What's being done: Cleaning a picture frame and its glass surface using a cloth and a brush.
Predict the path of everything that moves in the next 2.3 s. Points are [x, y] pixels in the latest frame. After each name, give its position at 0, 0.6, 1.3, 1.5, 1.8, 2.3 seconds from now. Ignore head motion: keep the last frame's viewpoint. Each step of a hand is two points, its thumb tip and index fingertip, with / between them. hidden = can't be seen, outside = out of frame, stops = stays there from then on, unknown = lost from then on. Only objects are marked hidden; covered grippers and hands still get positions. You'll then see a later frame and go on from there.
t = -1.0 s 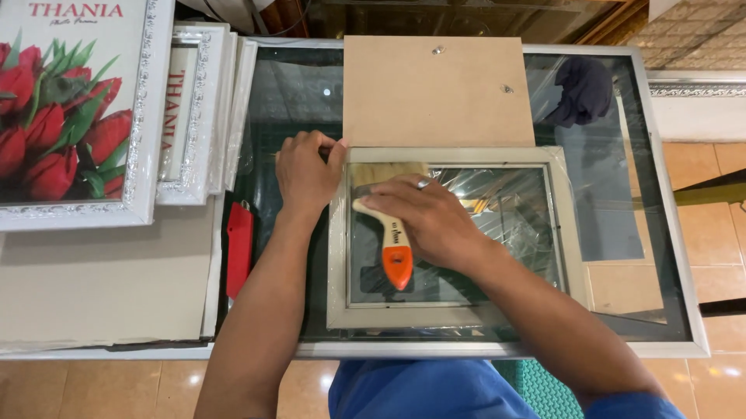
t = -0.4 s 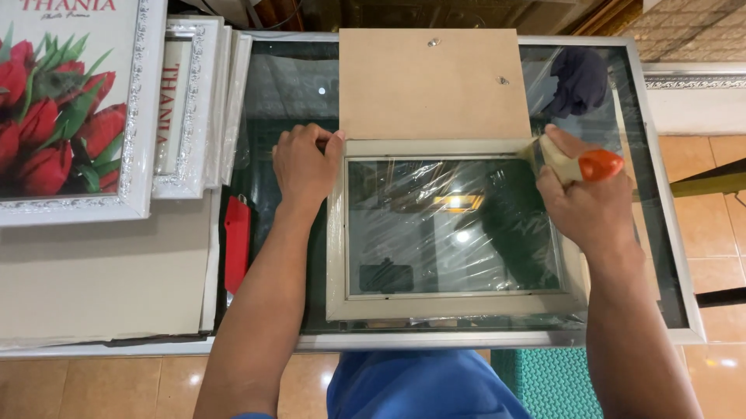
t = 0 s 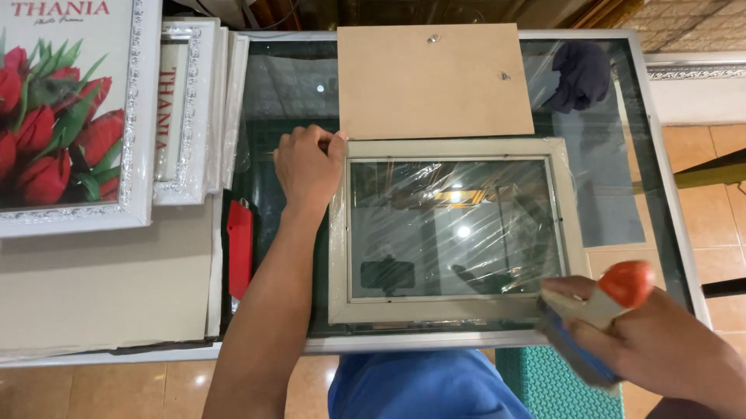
paintbrush with orange-tipped handle: [592, 314] [414, 165] [487, 214] [443, 197] [620, 174] [591, 138]
right hand: [572, 326]/[549, 289] [381, 173]/[384, 139] [440, 208]/[443, 165] [413, 202]/[411, 163] [603, 172]/[616, 142] [570, 145]/[574, 110]

